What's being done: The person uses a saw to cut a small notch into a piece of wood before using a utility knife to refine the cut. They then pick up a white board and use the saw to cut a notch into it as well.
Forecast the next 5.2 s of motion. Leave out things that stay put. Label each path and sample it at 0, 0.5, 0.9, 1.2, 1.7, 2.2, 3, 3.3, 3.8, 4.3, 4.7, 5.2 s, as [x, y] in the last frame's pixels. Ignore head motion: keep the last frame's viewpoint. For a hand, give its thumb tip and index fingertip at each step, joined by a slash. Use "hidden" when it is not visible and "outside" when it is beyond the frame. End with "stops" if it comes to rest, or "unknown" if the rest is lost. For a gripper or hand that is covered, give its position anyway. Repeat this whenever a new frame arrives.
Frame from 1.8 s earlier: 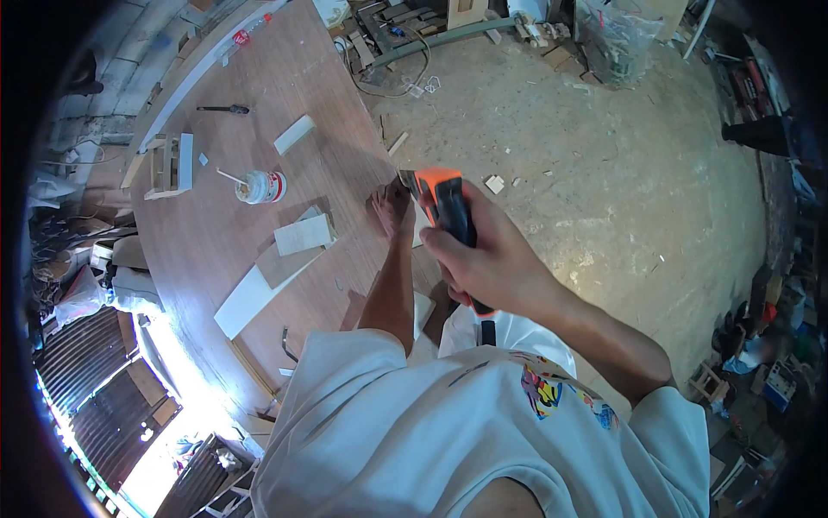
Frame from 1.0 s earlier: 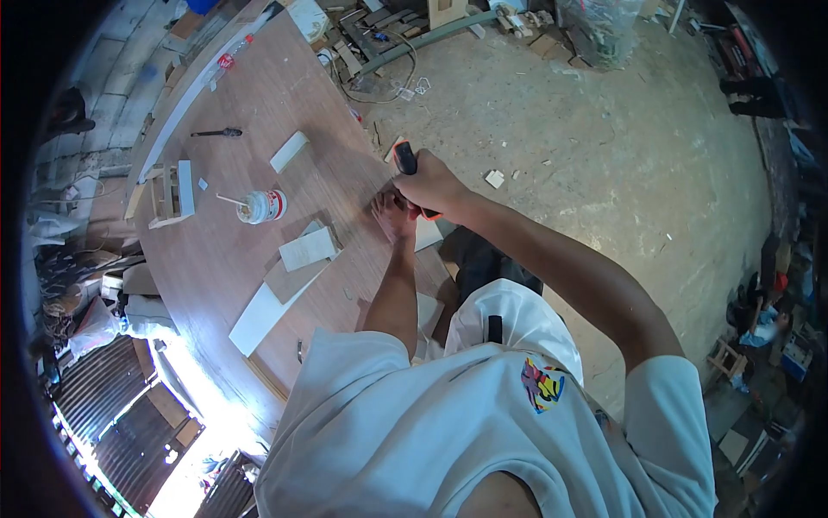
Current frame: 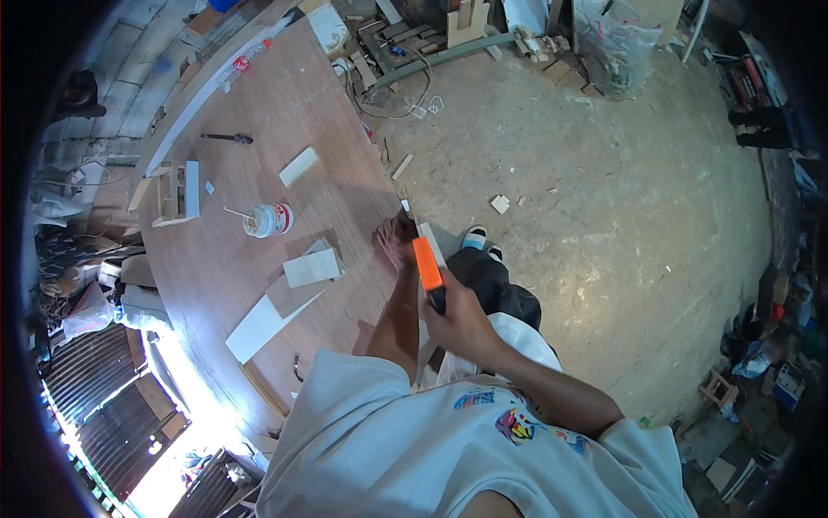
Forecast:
hand saw with orange and black handle: [423, 255] [429, 268] [428, 260] [424, 262] [443, 260] [435, 246] [410, 163] [401, 164] [406, 194] [421, 208] [391, 187] [398, 182]
small white rectangular board: [426, 234] [426, 237] [426, 235] [426, 236] [428, 254] [427, 256] [431, 253] [430, 256] [430, 266] [431, 265] [431, 261] [431, 256]
left hand: [398, 202]/[393, 205] [398, 205]/[394, 208] [398, 212]/[395, 215] [399, 220]/[396, 223] [404, 219]/[403, 223] [405, 219]/[403, 222] [412, 219]/[406, 220] [407, 223]/[400, 216] [411, 224]/[398, 216] [418, 223]/[402, 215] [413, 220]/[396, 212] [411, 224]/[398, 213]
right hand: [428, 299]/[429, 279] [439, 325]/[434, 294] [439, 319]/[433, 287] [437, 315]/[432, 285] [447, 309]/[447, 300] [437, 294]/[440, 284] [394, 187]/[402, 189] [386, 196]/[395, 196] [397, 220]/[400, 221] [411, 226]/[412, 220] [376, 223]/[387, 215] [392, 207]/[395, 209]

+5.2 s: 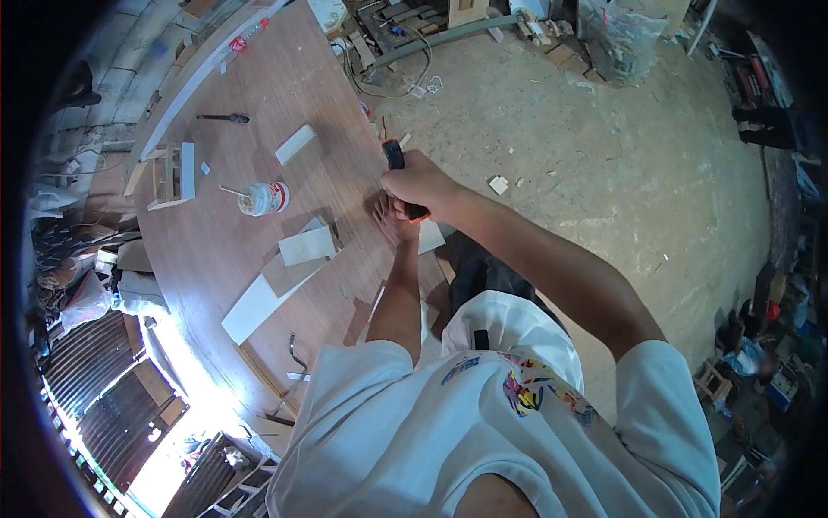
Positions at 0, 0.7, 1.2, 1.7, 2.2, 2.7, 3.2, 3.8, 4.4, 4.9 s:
hand saw with orange and black handle: [395, 158] [397, 167] [395, 170] [406, 162] [397, 156] [402, 157] [410, 149] [414, 160] [397, 146] [388, 156]
right hand: [389, 183]/[392, 185] [392, 192]/[395, 196] [388, 198]/[391, 200] [398, 189]/[400, 185] [393, 178]/[394, 178] [395, 174]/[395, 175] [400, 180]/[406, 177] [408, 187]/[408, 184] [388, 174]/[394, 173] [382, 178]/[383, 178]

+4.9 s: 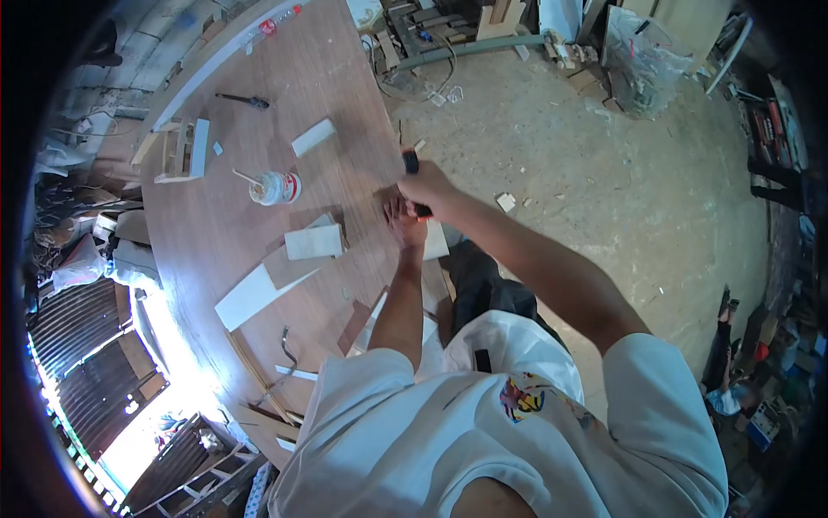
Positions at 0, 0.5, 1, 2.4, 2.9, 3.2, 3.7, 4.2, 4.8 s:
hand saw with orange and black handle: [411, 164] [414, 170] [427, 181] [428, 165] [410, 163] [426, 168] [407, 156] [421, 175] [426, 164]
right hand: [402, 185]/[403, 186] [408, 187]/[406, 186] [413, 200]/[414, 197] [418, 197]/[421, 192] [403, 184]/[402, 183] [415, 193]/[415, 192] [402, 181]/[401, 183] [409, 196]/[407, 193] [415, 194]/[416, 190]

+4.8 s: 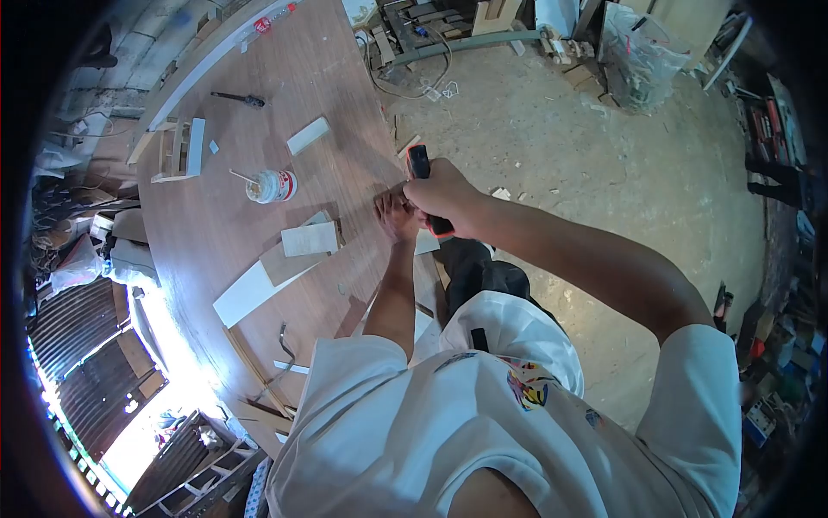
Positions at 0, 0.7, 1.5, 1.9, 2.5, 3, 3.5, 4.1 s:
hand saw with orange and black handle: [418, 163] [409, 152] [414, 159] [406, 167] [469, 170] [497, 222] [486, 167] [500, 163]
small white rectangular board: [424, 240] [424, 232] [425, 236] [425, 233] [423, 224] [414, 225] [395, 210] [401, 156]
left hand: [412, 200]/[399, 193] [409, 197]/[394, 186] [410, 199]/[398, 194] [409, 203]/[400, 193] [404, 198]/[401, 201] [420, 204]/[397, 194] [416, 215]/[374, 209] [353, 156]/[401, 111]
right hand: [408, 193]/[408, 190] [402, 182]/[403, 180] [407, 191]/[407, 190] [399, 186]/[400, 188] [470, 219]/[479, 219] [496, 265]/[501, 267] [490, 213]/[496, 218] [500, 198]/[505, 202]

